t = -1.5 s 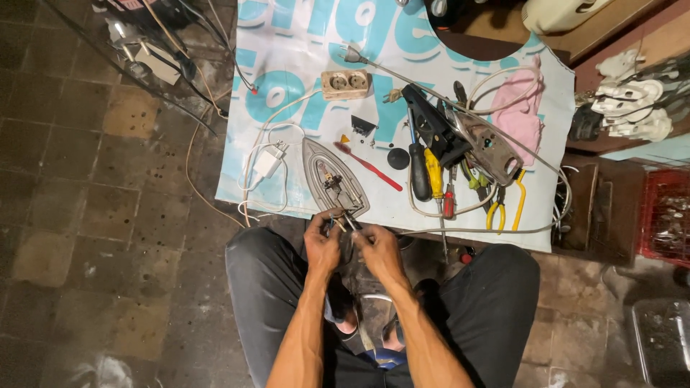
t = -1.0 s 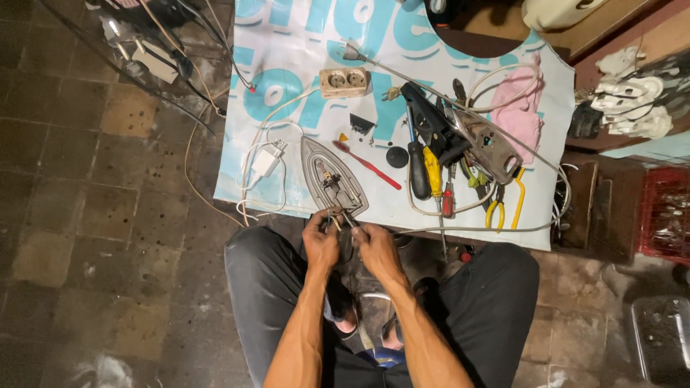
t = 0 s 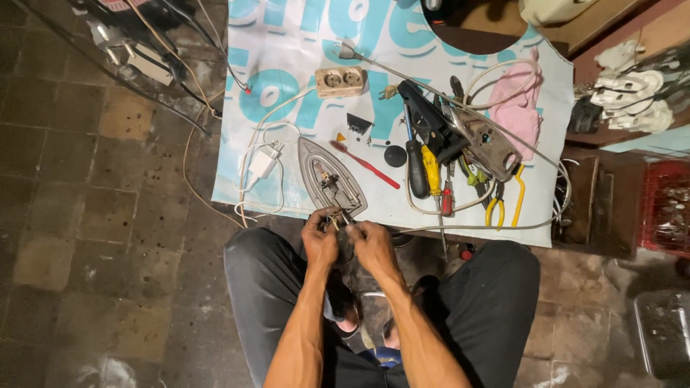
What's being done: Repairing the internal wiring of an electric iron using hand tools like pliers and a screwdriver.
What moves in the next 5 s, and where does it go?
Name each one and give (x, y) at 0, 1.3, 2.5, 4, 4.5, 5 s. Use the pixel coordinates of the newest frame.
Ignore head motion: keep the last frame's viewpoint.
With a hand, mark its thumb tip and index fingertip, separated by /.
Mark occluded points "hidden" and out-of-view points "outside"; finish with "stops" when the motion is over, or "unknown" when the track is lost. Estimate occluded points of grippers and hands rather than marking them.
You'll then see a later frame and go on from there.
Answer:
red-handled screwdriver: (350, 223) (348, 224) (387, 283) (372, 281) (386, 174) (388, 178)
grey power cord: (483, 227) (481, 229) (490, 231) (492, 238) (494, 232) (487, 225)
left hand: (338, 218)/(336, 210) (338, 217)/(337, 211) (318, 241)/(324, 232) (332, 248)/(331, 248) (331, 243)/(331, 242) (334, 241)/(337, 237)
right hand: (344, 234)/(354, 231) (351, 226)/(350, 234) (374, 237)/(369, 246) (345, 240)/(348, 237) (390, 183)/(387, 177) (371, 162)/(371, 154)

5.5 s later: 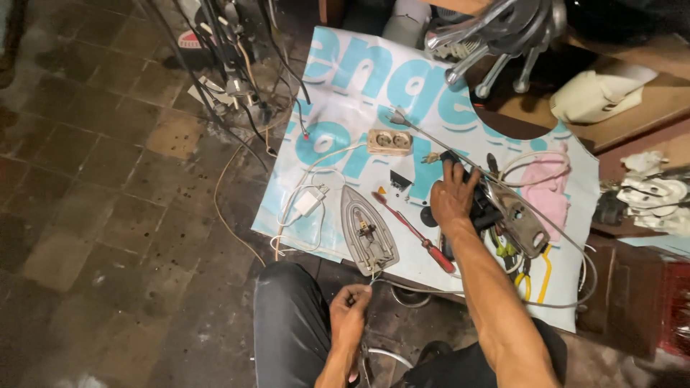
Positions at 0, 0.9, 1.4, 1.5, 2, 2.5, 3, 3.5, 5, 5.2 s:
grey power cord: (528, 303) (531, 303) (524, 307) (529, 309) (533, 319) (534, 322) (546, 334) (559, 341) (556, 352) (557, 351)
left hand: (367, 293)/(370, 292) (370, 299)/(373, 297) (379, 302)/(381, 300) (380, 301)/(383, 299) (386, 305)/(388, 304) (385, 315)/(391, 319) (397, 340)/(403, 345) (397, 349)/(394, 347) outside outside
right hand: (439, 190)/(443, 193) (437, 187)/(441, 183) (441, 255)/(441, 249) (441, 269)/(438, 264) (410, 301)/(408, 291) (413, 312)/(410, 300) (419, 320)/(419, 313) (417, 353)/(411, 329) (438, 380)/(428, 373) (440, 384)/(434, 380)

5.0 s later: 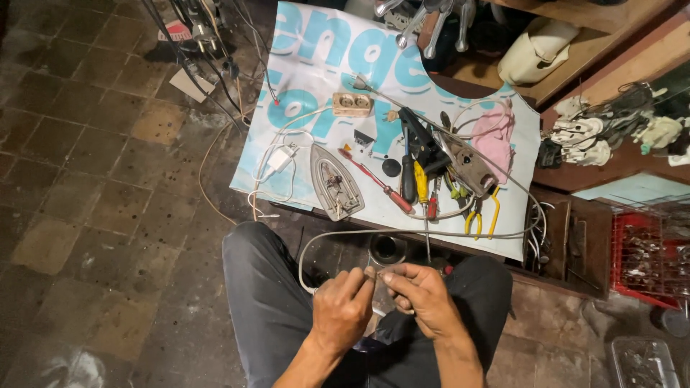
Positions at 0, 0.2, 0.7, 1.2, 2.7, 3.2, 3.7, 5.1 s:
left hand: (370, 281)/(371, 269) (374, 286)/(375, 275) (371, 292)/(369, 304) (371, 304)/(374, 298) (373, 320)/(373, 328) (366, 318)/(373, 328) (381, 324)/(381, 321) (379, 317)/(377, 319)
right hand: (389, 280)/(381, 277) (391, 283)/(386, 282) (387, 293)/(385, 285) (390, 299)/(384, 303) (394, 317)/(386, 318) (392, 320)/(393, 314) (402, 318)/(395, 320) (392, 315)/(389, 308)

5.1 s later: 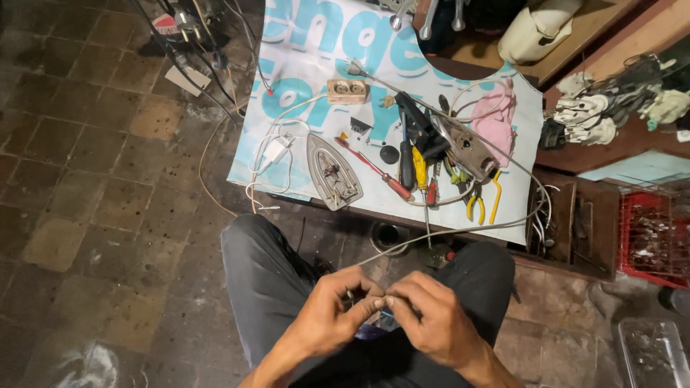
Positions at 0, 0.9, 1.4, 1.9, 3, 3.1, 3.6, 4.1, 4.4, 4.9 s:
left hand: (379, 305)/(376, 307) (373, 294)/(373, 298) (365, 291)/(370, 272) (367, 292)/(371, 291) (374, 303)/(372, 302) (373, 306)/(371, 302) (365, 294)/(359, 299) (376, 297)/(376, 291) (374, 296)/(372, 296) (380, 303)/(379, 300)
right hand: (392, 302)/(388, 296) (385, 292)/(382, 291) (374, 290)/(374, 278) (383, 292)/(380, 281) (388, 302)/(387, 297) (388, 305)/(386, 300) (392, 300)/(389, 286) (389, 292)/(383, 290) (391, 297)/(386, 286) (386, 297)/(383, 296)

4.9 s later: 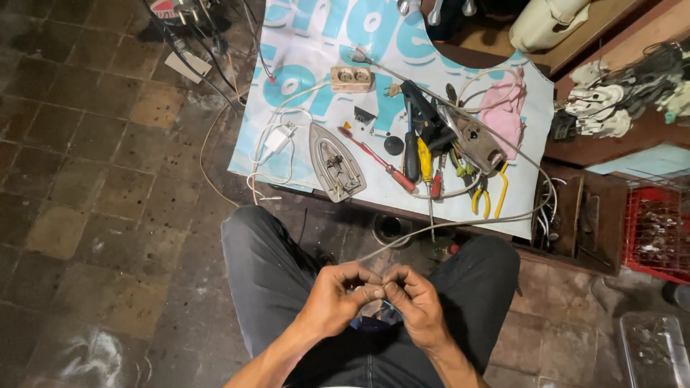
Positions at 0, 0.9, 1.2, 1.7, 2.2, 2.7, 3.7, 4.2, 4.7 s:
grey power cord: (483, 222) (477, 223) (477, 222) (477, 222) (483, 223) (480, 217) (471, 214) stops
left hand: (380, 295)/(380, 292) (383, 303)/(378, 303) (382, 301)/(383, 299) (376, 292)/(379, 285) (342, 240)/(345, 237) (332, 202)/(334, 200) (337, 215)/(339, 214) stops
right hand: (387, 288)/(384, 287) (392, 305)/(391, 304) (394, 301)/(392, 301) (398, 293)/(402, 286) (385, 247)/(389, 241) (360, 217)/(361, 211) (348, 216)/(354, 204) (343, 210)/(350, 200) (343, 213)/(351, 202)

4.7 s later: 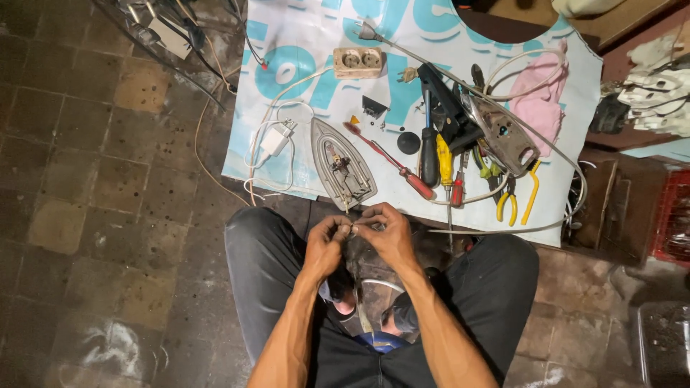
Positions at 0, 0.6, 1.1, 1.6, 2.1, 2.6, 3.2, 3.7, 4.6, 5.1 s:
left hand: (347, 228)/(352, 228) (351, 229)/(358, 230) (354, 232)/(360, 234) (351, 231)/(358, 233) (355, 230)/(357, 234) (353, 234)/(357, 238) (338, 218)/(337, 211) (354, 203)/(346, 194) (355, 199)/(354, 199) (355, 198)/(356, 198)
right hand: (353, 231)/(362, 218) (357, 230)/(363, 225) (357, 235)/(363, 218) (356, 235)/(362, 224) (360, 235)/(362, 229) (357, 237)/(360, 231) (356, 222)/(358, 218) (360, 215)/(361, 210) (359, 209)/(360, 203) (356, 207)/(357, 201)

